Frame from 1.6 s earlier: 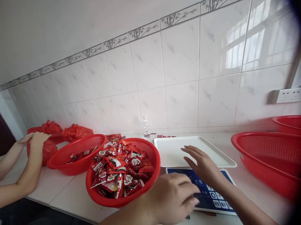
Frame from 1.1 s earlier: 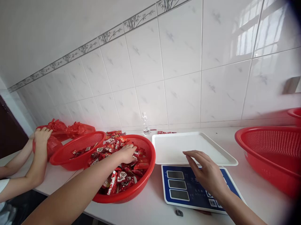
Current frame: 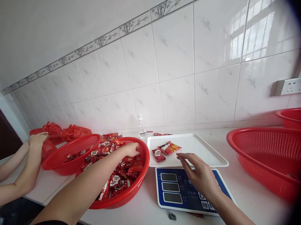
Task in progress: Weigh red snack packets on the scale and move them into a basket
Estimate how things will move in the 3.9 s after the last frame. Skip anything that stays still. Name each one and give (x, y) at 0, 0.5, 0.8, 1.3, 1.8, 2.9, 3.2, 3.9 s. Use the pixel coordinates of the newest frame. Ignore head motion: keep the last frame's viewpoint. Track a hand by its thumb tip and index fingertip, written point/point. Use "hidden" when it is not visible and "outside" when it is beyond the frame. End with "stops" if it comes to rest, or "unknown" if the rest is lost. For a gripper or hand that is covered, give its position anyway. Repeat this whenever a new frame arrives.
red and yellow snack packet: (170, 148) (170, 148) (170, 148) (170, 148) (170, 148) (181, 146) (184, 146) (175, 149)
left hand: (140, 154)/(140, 150) (140, 166)/(140, 161) unknown
right hand: (181, 158)/(176, 156) (180, 158)/(175, 155) (180, 159)/(175, 157) (179, 160)/(175, 157) (181, 158)/(176, 155) (190, 152)/(185, 149) (197, 149)/(192, 146) (194, 151)/(188, 148)

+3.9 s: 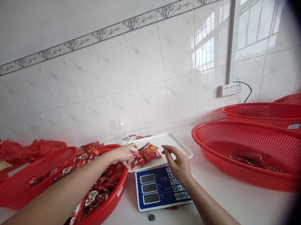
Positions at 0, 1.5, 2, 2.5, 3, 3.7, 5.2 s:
red and yellow snack packet: (150, 151) (158, 148) (153, 155) (153, 155) (158, 152) (143, 139) hidden
red snack packet with gold end: hidden (175, 144) (173, 144) (171, 145) (170, 146) (169, 147) (166, 151)
left hand: (133, 158)/(138, 149) (164, 147)/(154, 142) (145, 148)/(143, 144) (147, 149)/(144, 145) (166, 156)/(158, 148) (143, 131)/(139, 137) (62, 166)/(53, 172)
right hand: (165, 149)/(161, 147) (177, 140)/(177, 136) (172, 143)/(175, 135) (169, 145)/(172, 135) (168, 146)/(172, 136) (167, 146)/(170, 137) (161, 151)/(166, 140)

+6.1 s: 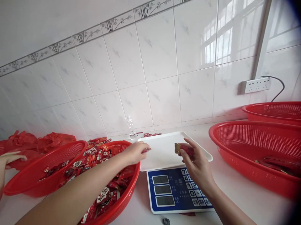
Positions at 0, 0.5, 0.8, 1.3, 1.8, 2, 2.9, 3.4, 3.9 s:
red snack packet with gold end: (184, 149) (182, 151) (173, 153) (170, 158) (168, 156) hidden hidden hidden hidden
orange-red snack packet: hidden hidden hidden hidden (139, 135) (161, 156) (160, 159) stops
right hand: (182, 149)/(183, 139) (178, 151)/(180, 140) (174, 157)/(170, 143) (172, 159)/(166, 149) (172, 158)/(166, 154) (171, 158)/(167, 159) (165, 172)/(158, 162) (165, 167)/(161, 158) (165, 166)/(161, 158)

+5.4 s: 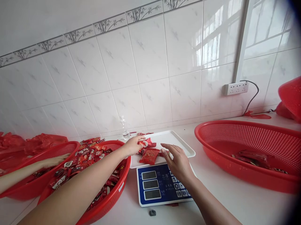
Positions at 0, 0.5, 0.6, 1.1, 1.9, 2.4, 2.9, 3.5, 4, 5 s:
left hand: (144, 147)/(147, 138) (138, 149)/(143, 143) (139, 149)/(145, 144) (138, 143)/(138, 134) (115, 156)/(118, 153) (137, 149)/(140, 150) (158, 145)/(155, 143) (178, 212)/(176, 209) (168, 208)/(171, 211) (172, 212)/(173, 211)
right hand: (162, 150)/(160, 145) (163, 150)/(162, 149) (161, 152)/(159, 150) (157, 157)/(154, 153) (155, 157)/(154, 154) (159, 154)/(158, 149) (161, 153)/(160, 147) (162, 150)/(159, 147) (157, 143)/(154, 142) (135, 152)/(136, 142)

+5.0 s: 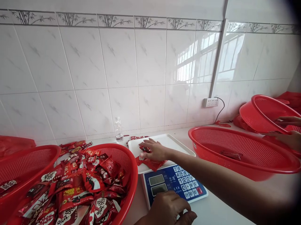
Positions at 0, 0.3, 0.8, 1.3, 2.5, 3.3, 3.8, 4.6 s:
orange-red snack packet: (153, 163) (153, 163) (155, 161) (156, 159) (156, 159) (158, 163) (159, 155) (155, 156)
left hand: (195, 216)/(191, 215) (194, 215)/(190, 214) (197, 220)/(192, 214) (193, 216)/(194, 211) (189, 208)/(186, 211) (191, 209)/(186, 213) (190, 208)/(187, 212) (191, 210)/(187, 213)
right hand: (142, 155)/(139, 145) (140, 156)/(138, 151) (122, 171)/(118, 172) unknown

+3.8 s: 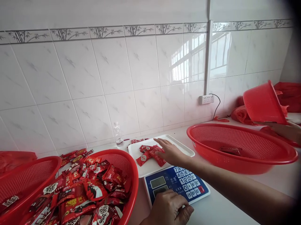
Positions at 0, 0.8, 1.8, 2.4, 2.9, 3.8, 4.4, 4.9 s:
orange-red snack packet: (159, 157) (155, 158) hidden (154, 139) (153, 156) (158, 142) (182, 121) (207, 124)
small red and white snack packet: (145, 149) (143, 151) (138, 154) (147, 131) (149, 155) (148, 135) (173, 112) (201, 117)
right hand: (155, 152)/(153, 139) (149, 157)/(142, 144) (137, 161)/(136, 154) (147, 134)/(148, 134) (150, 164)/(148, 155) (148, 135)/(150, 138) (172, 107)/(172, 112) (198, 117)/(202, 121)

